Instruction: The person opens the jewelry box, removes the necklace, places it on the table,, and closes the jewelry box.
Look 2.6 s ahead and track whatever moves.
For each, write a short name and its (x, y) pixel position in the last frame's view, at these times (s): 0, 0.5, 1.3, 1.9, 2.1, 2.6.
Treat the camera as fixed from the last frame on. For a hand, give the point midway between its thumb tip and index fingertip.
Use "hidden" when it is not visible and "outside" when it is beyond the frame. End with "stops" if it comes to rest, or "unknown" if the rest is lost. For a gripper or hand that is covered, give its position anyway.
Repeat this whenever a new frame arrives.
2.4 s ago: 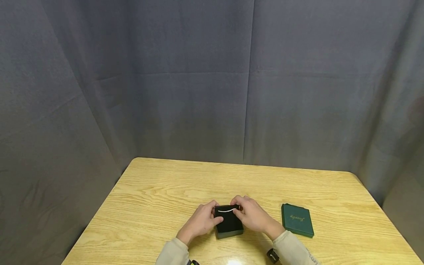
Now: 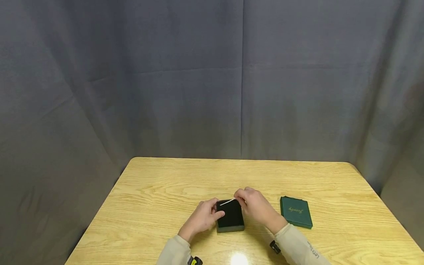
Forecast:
thin silver necklace: (229, 201) (230, 200) (232, 196) (233, 187) (235, 184) (240, 178)
right hand: (235, 195) (237, 194) (237, 188) (238, 178) (240, 174) (248, 163)

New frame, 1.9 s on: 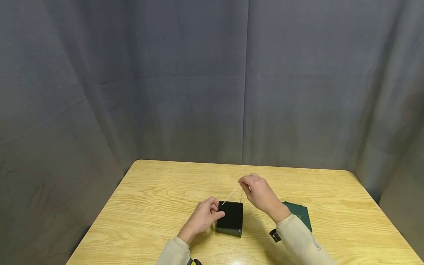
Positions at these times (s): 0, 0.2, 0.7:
thin silver necklace: (234, 190) (237, 187) (241, 181)
right hand: (239, 181) (241, 178) (250, 167)

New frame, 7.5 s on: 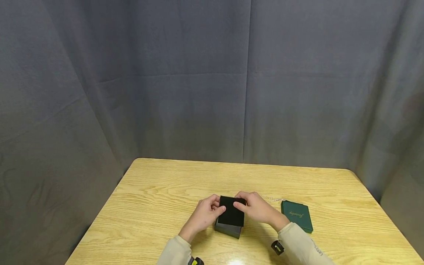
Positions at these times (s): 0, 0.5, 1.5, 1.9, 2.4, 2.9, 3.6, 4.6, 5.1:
black velvet insert pad: (232, 211) (235, 209) (237, 207) (237, 208) (237, 210) (238, 211) (237, 214) (237, 220) (235, 220)
left hand: (225, 201) (225, 200) (228, 212) (227, 213) stops

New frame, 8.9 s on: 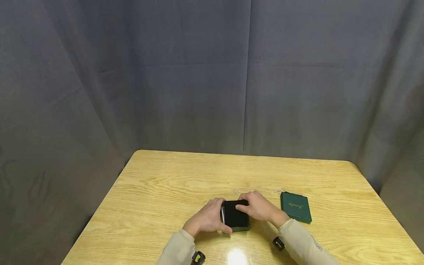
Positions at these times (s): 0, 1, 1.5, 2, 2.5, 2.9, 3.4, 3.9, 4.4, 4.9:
right hand: (236, 202) (234, 205) (234, 207) (235, 206) (236, 207) (234, 209) (232, 209) (237, 203) (257, 190) (265, 190)

